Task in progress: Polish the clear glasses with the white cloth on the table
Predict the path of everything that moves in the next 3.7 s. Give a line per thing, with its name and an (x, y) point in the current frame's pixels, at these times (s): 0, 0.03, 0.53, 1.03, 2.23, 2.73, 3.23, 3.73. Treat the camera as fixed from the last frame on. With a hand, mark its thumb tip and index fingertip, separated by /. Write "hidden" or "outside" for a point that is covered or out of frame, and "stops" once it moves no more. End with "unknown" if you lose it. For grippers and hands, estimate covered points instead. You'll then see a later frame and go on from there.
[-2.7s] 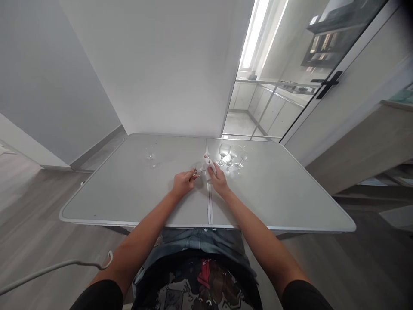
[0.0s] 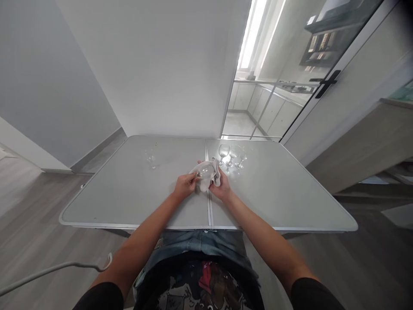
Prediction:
clear stemmed glass: (203, 174) (204, 175) (199, 181) (206, 180) (193, 170) stops
white cloth: (209, 175) (209, 175) (201, 175) (214, 185) (199, 186) (200, 171) stops
left hand: (199, 178)/(199, 178) (200, 179)/(200, 180) (199, 183)/(197, 185) (201, 184)/(201, 182) (194, 170)/(190, 164) stops

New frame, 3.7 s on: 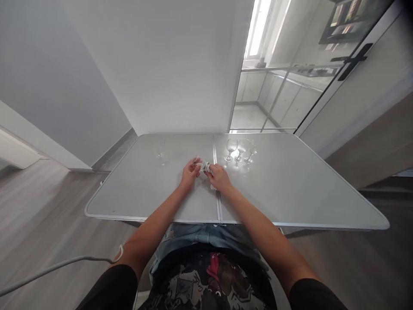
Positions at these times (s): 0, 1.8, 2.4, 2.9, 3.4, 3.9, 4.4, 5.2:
clear stemmed glass: (200, 166) (204, 166) (202, 165) (210, 160) (202, 164) stops
white cloth: (206, 169) (213, 176) (212, 174) (214, 183) (209, 167) (208, 167) (212, 176) (218, 185)

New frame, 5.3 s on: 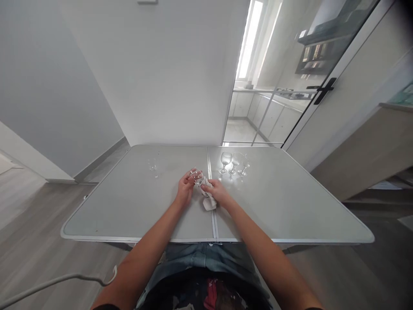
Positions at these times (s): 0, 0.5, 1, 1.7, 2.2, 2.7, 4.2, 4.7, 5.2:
clear stemmed glass: (197, 177) (197, 177) (197, 179) (199, 180) (192, 179) (192, 187) (188, 182) stops
white cloth: (208, 198) (208, 198) (215, 199) (209, 197) (208, 186) (207, 181) (205, 184) (200, 193) (201, 195)
left hand: (194, 178)/(196, 170) (195, 178)/(196, 171) (193, 179)/(196, 170) (205, 184)/(201, 174) (198, 179)/(191, 173) (206, 184)/(203, 181) (203, 181)/(200, 180) stops
right hand: (202, 186)/(203, 190) (203, 184)/(204, 189) (203, 186)/(201, 192) (204, 181)/(206, 188) (217, 172)/(212, 174) (211, 175)/(206, 176) (210, 176)/(204, 177) (204, 181)/(199, 178) (208, 179)/(204, 176)

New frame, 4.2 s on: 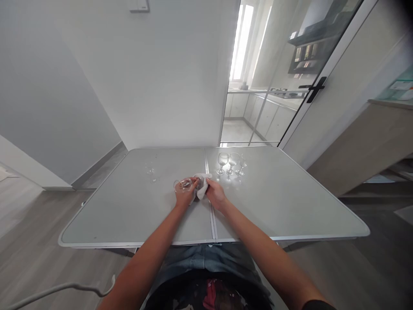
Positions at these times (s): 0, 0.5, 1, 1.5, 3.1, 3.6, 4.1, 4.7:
clear stemmed glass: (185, 184) (188, 182) (187, 184) (189, 187) (225, 172) (228, 167) (224, 171) (224, 171)
white cloth: (203, 185) (198, 194) (198, 197) (204, 202) (224, 237) (221, 236) (220, 234) (208, 186)
left hand: (200, 182)/(198, 181) (201, 184)/(198, 182) (199, 183)/(195, 181) (204, 187)/(201, 185) (227, 179)/(225, 177) (232, 175)/(229, 175) (213, 173)/(211, 170) (160, 173)/(146, 172)
right hand: (207, 177)/(201, 178) (201, 182)/(197, 180) (205, 181)/(201, 177) (205, 178)/(203, 182) (215, 232)/(218, 228) unknown

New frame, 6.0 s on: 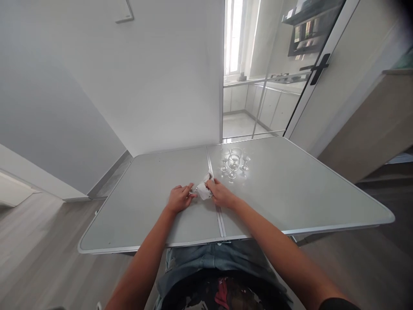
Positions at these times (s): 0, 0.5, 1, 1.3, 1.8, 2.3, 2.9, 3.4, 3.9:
right hand: (214, 197)/(210, 192) (208, 196)/(208, 191) (210, 196)/(209, 191) (211, 196)/(210, 191) (208, 194)/(209, 190) stops

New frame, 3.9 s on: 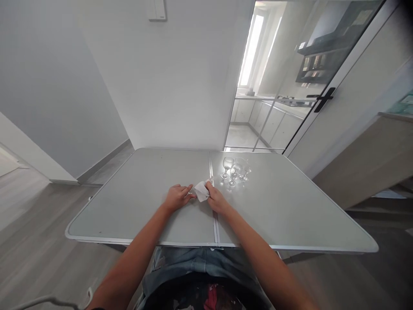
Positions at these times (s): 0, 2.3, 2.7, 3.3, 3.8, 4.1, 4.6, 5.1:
clear stemmed glass: (197, 192) (195, 181) (203, 190) (199, 184) (199, 192) (203, 187) (199, 186) (202, 191)
white cloth: (202, 191) (221, 177) (212, 181) (206, 186) (203, 184) (207, 181) (204, 181) (206, 186)
left hand: (194, 195)/(193, 185) (191, 187)/(190, 179) (200, 196)/(194, 198) (194, 183)/(191, 192) (197, 195)/(193, 196) (200, 194)/(196, 192) (196, 187)/(192, 192) (200, 197)/(197, 192)
right hand: (208, 196)/(207, 192) (220, 181)/(221, 177) (214, 182)/(207, 184) (206, 186)/(194, 182) (200, 193)/(194, 187) (210, 178)/(200, 179) (201, 191)/(195, 181) (209, 180)/(204, 184)

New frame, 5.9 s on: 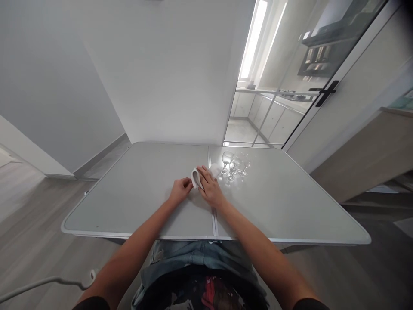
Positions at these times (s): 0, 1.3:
left hand: (195, 183)/(190, 189) (195, 181)/(193, 171)
right hand: (199, 186)/(194, 172) (195, 185)/(193, 188)

